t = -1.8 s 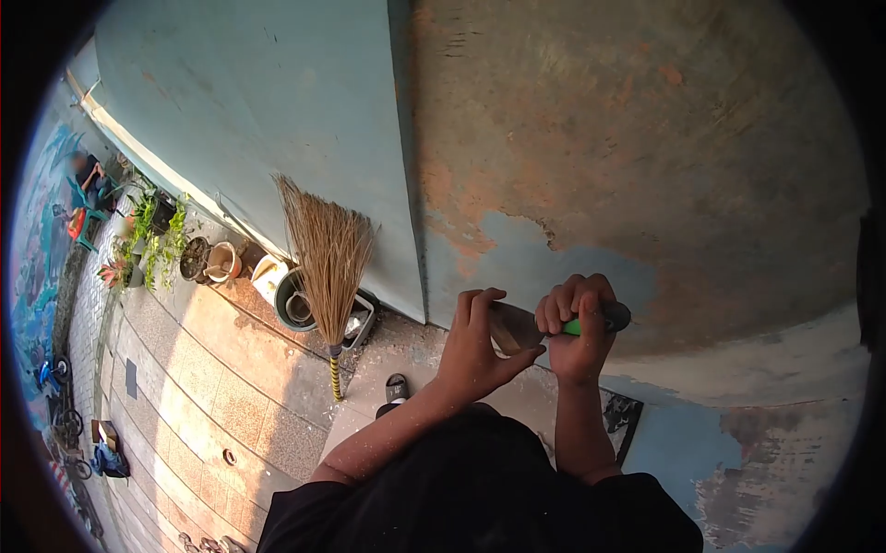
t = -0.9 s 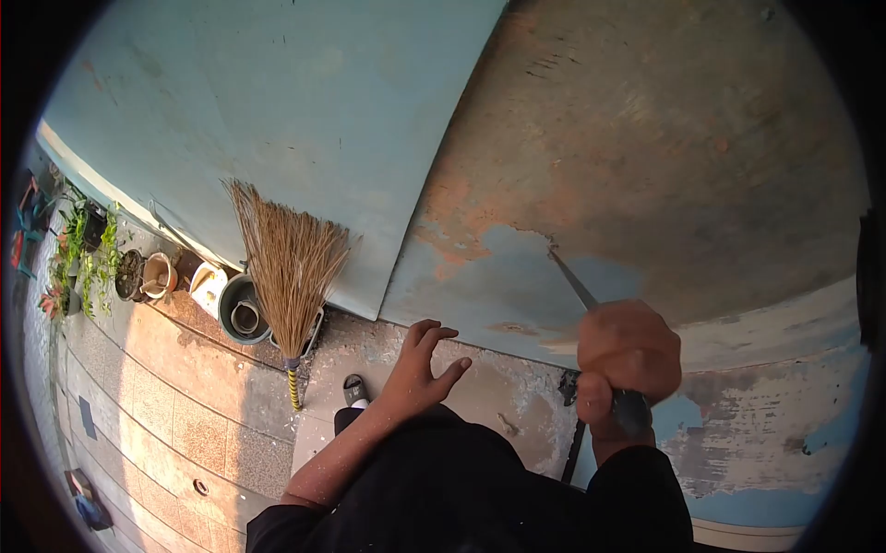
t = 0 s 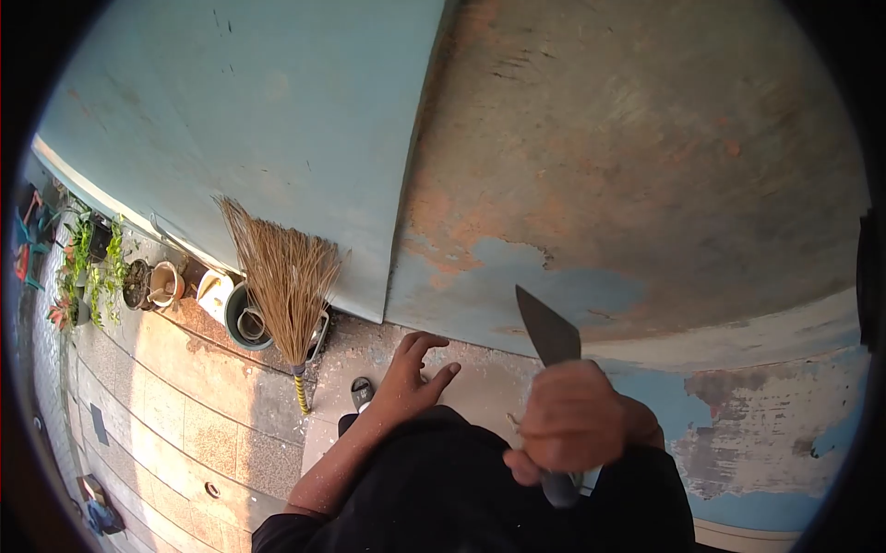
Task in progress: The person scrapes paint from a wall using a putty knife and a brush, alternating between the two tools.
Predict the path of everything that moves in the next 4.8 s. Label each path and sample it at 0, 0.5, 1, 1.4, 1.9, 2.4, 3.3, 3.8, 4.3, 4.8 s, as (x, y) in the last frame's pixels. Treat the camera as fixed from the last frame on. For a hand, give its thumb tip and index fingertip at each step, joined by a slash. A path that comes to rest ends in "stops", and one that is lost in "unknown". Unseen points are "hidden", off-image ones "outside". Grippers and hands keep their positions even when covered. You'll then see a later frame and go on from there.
putty knife with green and black handle: (559, 353) (569, 301) (591, 350) (561, 306) (595, 346) (576, 319) (635, 326) (629, 343) (593, 296) (643, 352)
left hand: (456, 368)/(444, 342) (464, 369)/(451, 343) (460, 379)/(450, 355) (460, 386)/(451, 363) (464, 378)/(453, 355) (463, 378)/(452, 355) (488, 374)/(472, 352) (502, 373)/(486, 353) (518, 376)/(502, 356) (504, 376)/(487, 357)
right hand: (504, 417)/(536, 427) (516, 366)/(544, 374) (527, 425)/(563, 432) (523, 309)/(552, 329) (546, 399)/(582, 413) (551, 369)/(569, 369) (627, 373)/(635, 369) (599, 409)/(630, 400) (569, 325)/(585, 332) (623, 420)/(651, 408)

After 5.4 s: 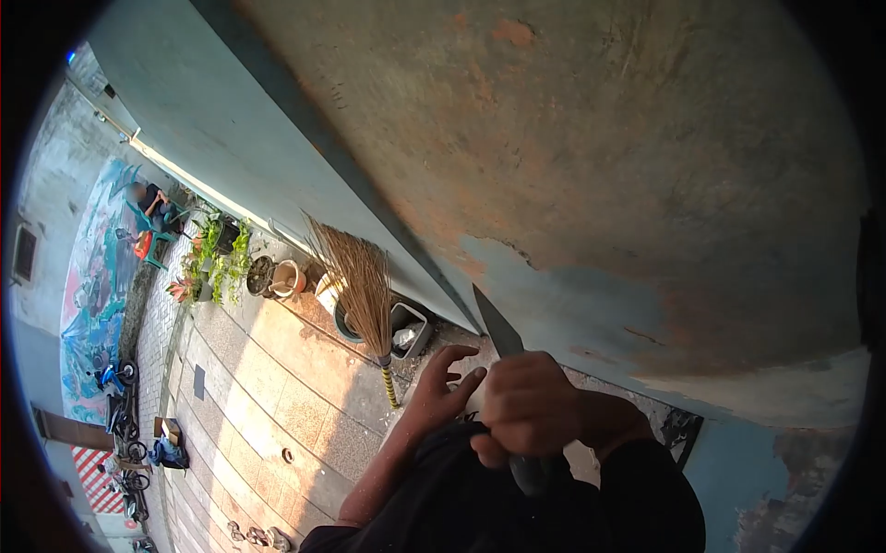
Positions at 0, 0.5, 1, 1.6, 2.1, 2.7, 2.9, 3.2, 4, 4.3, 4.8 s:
putty knife with green and black handle: (509, 348) (565, 322) (544, 360) (535, 356) (522, 314) (558, 343) (588, 355) (550, 355) (499, 445) (496, 535) outside
left hand: (480, 374)/(475, 355) (482, 367)/(474, 347) (494, 368)/(488, 350) (504, 373)/(497, 354) (499, 381)/(491, 363) (505, 371)/(500, 356) (516, 375)/(511, 359) (512, 386)/(506, 373) (488, 458)/(507, 445) (481, 537)/(487, 535) outside
right hand: (474, 419)/(497, 424) (536, 374)/(559, 388) (489, 431)/(533, 426) (513, 423)/(535, 432) (491, 337)/(515, 348) (557, 413)/(578, 401) (580, 410)/(598, 396) (528, 400)/(548, 411) (479, 449)/(493, 433) (481, 538)/(510, 535) outside

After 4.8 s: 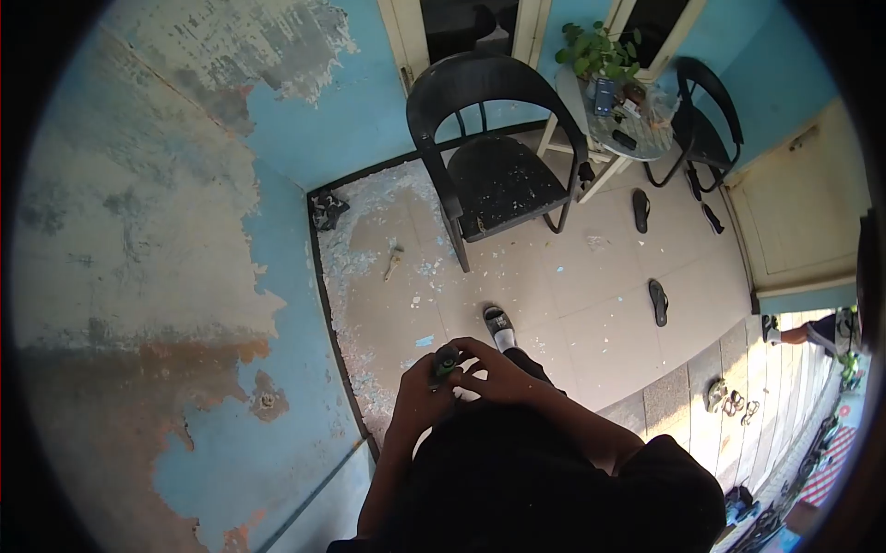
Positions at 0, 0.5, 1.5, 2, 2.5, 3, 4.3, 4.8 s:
putty knife with green and black handle: (443, 364) (381, 310) (344, 420) (340, 417) (281, 451) (233, 508) (185, 509) (185, 510)
wooden-handled paintbrush: (393, 260) (393, 260) (392, 263) (402, 284) (339, 313) (299, 424) (329, 442) (312, 450)
left hand: (454, 370)/(448, 360) (395, 307)/(389, 304) (353, 416)/(357, 419) (351, 402)/(351, 406) (281, 439)/(280, 448) (242, 508)/(225, 507) (186, 501)/(175, 508) (186, 502)/(177, 509)
right hand: (453, 377)/(448, 351) (404, 294)/(395, 289) (391, 273)/(403, 277) (413, 294)/(419, 294) (348, 301)/(344, 297) (271, 403)/(271, 403) (324, 438)/(320, 434) (307, 445)/(303, 442)

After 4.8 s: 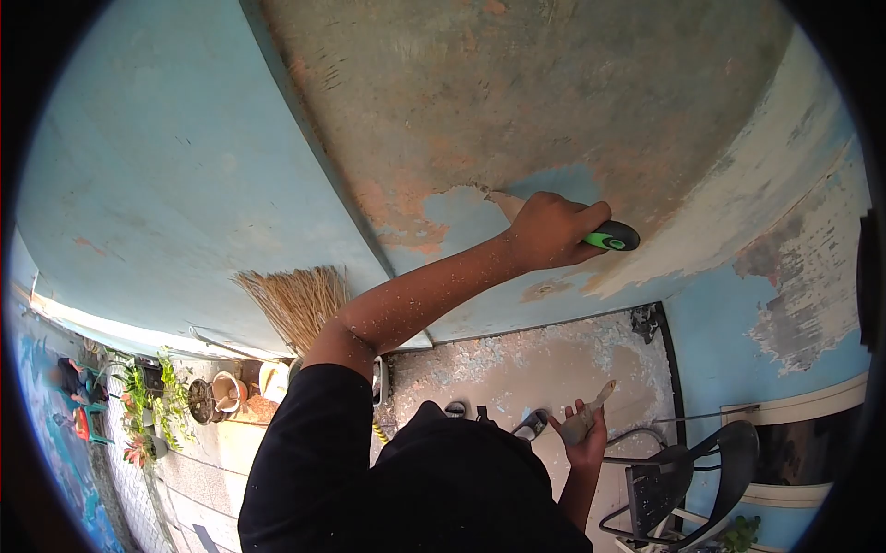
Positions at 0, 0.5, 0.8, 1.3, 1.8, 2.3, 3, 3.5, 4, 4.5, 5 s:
putty knife with green and black handle: (583, 235) (581, 239) (579, 242) (576, 253) (581, 246) (581, 248) (572, 256) (567, 260) stops
wooden-handled paintbrush: (587, 415) (578, 407) (576, 407) (600, 394) (729, 411) (617, 299) (679, 348) (650, 329) (596, 319) (587, 313) (587, 319)
left hand: (601, 250)/(594, 224) (601, 253)/(592, 227) (598, 258)/(589, 234) (591, 267)/(589, 245) (584, 256)/(588, 239) (582, 259)/(586, 241) (575, 265)/(580, 250) (569, 269)/(571, 252) stops
right hand: (596, 411)/(588, 399) (588, 410)/(583, 395) (584, 411)/(582, 394) (608, 401)/(609, 383) (724, 397)/(730, 378) (598, 318)/(613, 303) (673, 344)/(670, 331) (621, 341)/(626, 328) (648, 360)/(644, 350) (649, 362)/(647, 352) (571, 333)/(580, 325)

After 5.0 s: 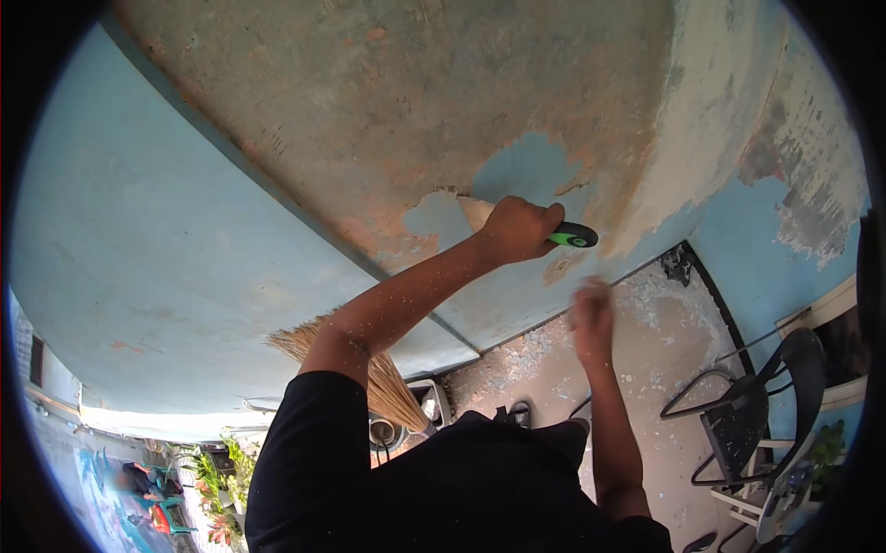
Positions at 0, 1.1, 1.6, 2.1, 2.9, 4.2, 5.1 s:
putty knife with green and black handle: (550, 232) (551, 223) (550, 224) (550, 229) (558, 212) (555, 217) (549, 203)
wooden-handled paintbrush: (597, 276) (687, 320) (691, 315) (702, 308) (632, 263) (680, 272) (741, 260)
left hand: (554, 239)/(548, 222) (556, 227)/(550, 215) (556, 228)/(548, 214) (555, 234)/(552, 221) (565, 216)/(559, 204) (563, 223)/(555, 207) (559, 202)/(551, 191)
right hand: (585, 295)/(593, 285) (620, 281)/(624, 276) (646, 277)/(636, 273) (682, 300)/(673, 295) (616, 277)/(625, 270) (659, 276)/(651, 275) (664, 253)/(669, 243)

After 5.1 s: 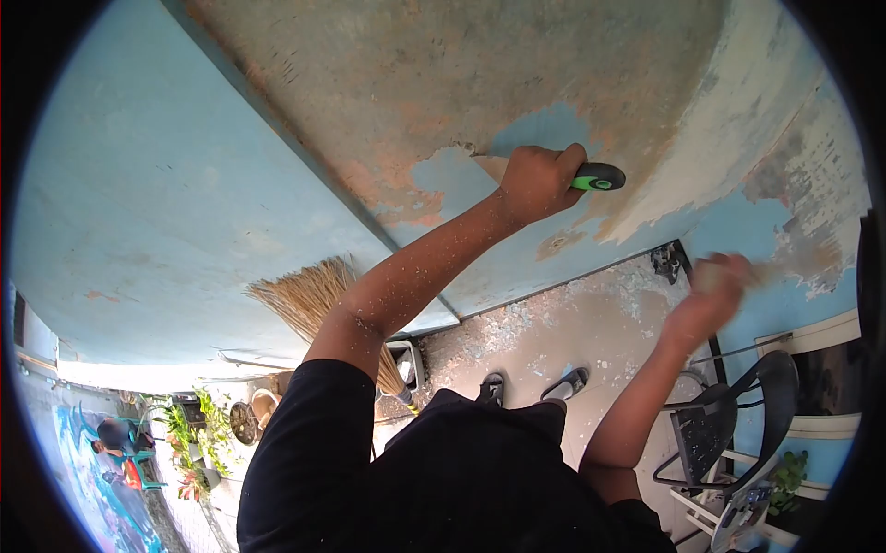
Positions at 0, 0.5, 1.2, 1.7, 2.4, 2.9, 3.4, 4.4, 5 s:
putty knife with green and black handle: (570, 177) (563, 184) (567, 159) (558, 151) (553, 160) (561, 159) (548, 152) (543, 157) (547, 151)
wooden-handled paintbrush: (752, 274) (727, 259) (713, 249) (619, 190) (737, 243) (729, 220) (831, 269) (674, 210) (727, 251)
left hand: (580, 178)/(575, 165) (573, 183)/(566, 172) (586, 161)/(571, 148) (582, 154)/(564, 141) (574, 160)/(556, 147) (579, 160)/(565, 147) (572, 151)/(554, 141) (564, 157)/(548, 144) (579, 158)/(559, 137)
right hand: (679, 250)/(684, 241) (683, 257)/(685, 250) (680, 257)/(676, 248) (656, 228)/(671, 220) (684, 242)/(683, 237) (687, 238)/(686, 226) (794, 258)/(786, 205) (641, 228)/(656, 216) (675, 273)/(681, 270)

